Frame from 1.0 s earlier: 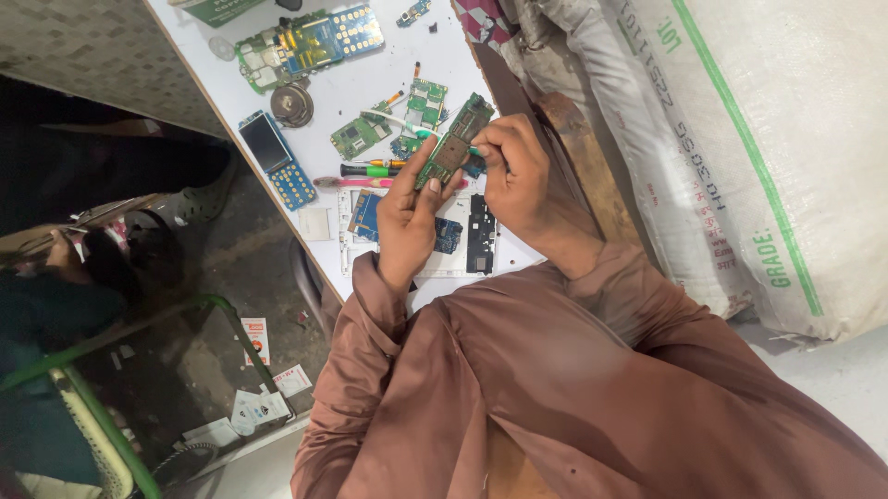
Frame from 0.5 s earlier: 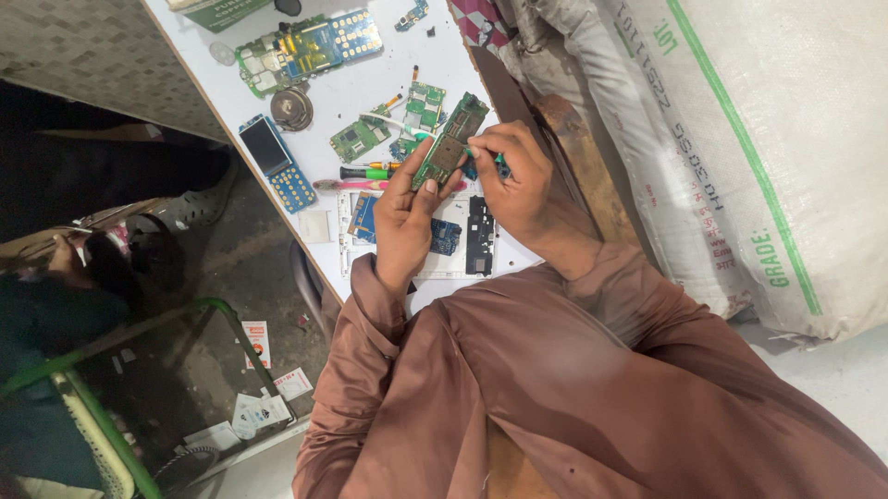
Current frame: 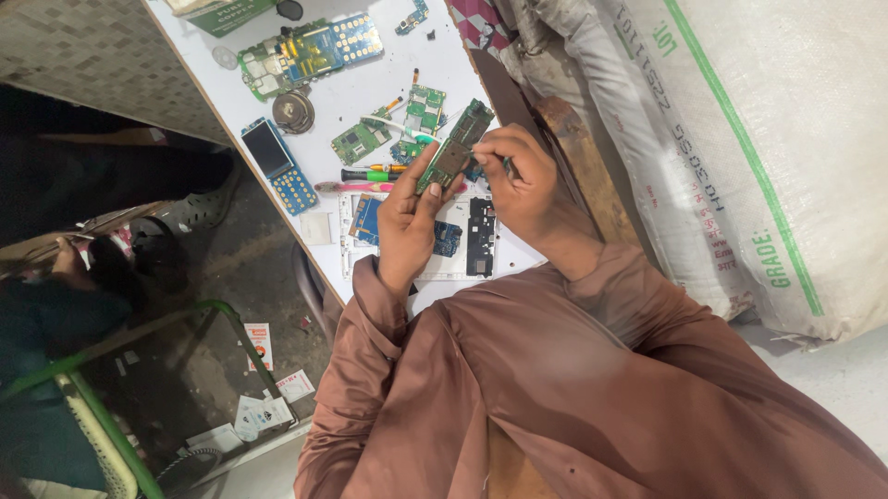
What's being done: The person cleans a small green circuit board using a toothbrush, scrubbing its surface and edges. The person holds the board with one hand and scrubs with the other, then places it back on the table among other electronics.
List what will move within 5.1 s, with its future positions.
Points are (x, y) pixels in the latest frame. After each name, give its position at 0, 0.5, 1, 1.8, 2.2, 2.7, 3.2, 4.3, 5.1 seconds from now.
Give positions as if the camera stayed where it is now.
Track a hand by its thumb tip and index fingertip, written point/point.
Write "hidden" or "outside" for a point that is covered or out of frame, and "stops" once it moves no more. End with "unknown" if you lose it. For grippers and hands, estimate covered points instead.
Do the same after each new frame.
small blue-handled tool: (502, 164) (488, 174) (490, 175) (492, 178) (484, 185) (482, 185) (478, 184) (482, 168) (471, 173)
left hand: (435, 183)/(431, 144) (432, 181)/(427, 139) (438, 188)/(433, 145) (447, 191)/(444, 149) (445, 189)/(442, 147) (437, 184)/(435, 143) (427, 181)/(425, 140) (435, 171)/(433, 134) (417, 159)/(426, 127)
right hand: (476, 152)/(478, 148) (463, 160)/(466, 153) (465, 157)/(468, 150) (469, 160)/(470, 151) (461, 169)/(462, 164) (461, 168)/(462, 162) (459, 168)/(460, 162) (460, 153)/(462, 146) (449, 161)/(449, 154)

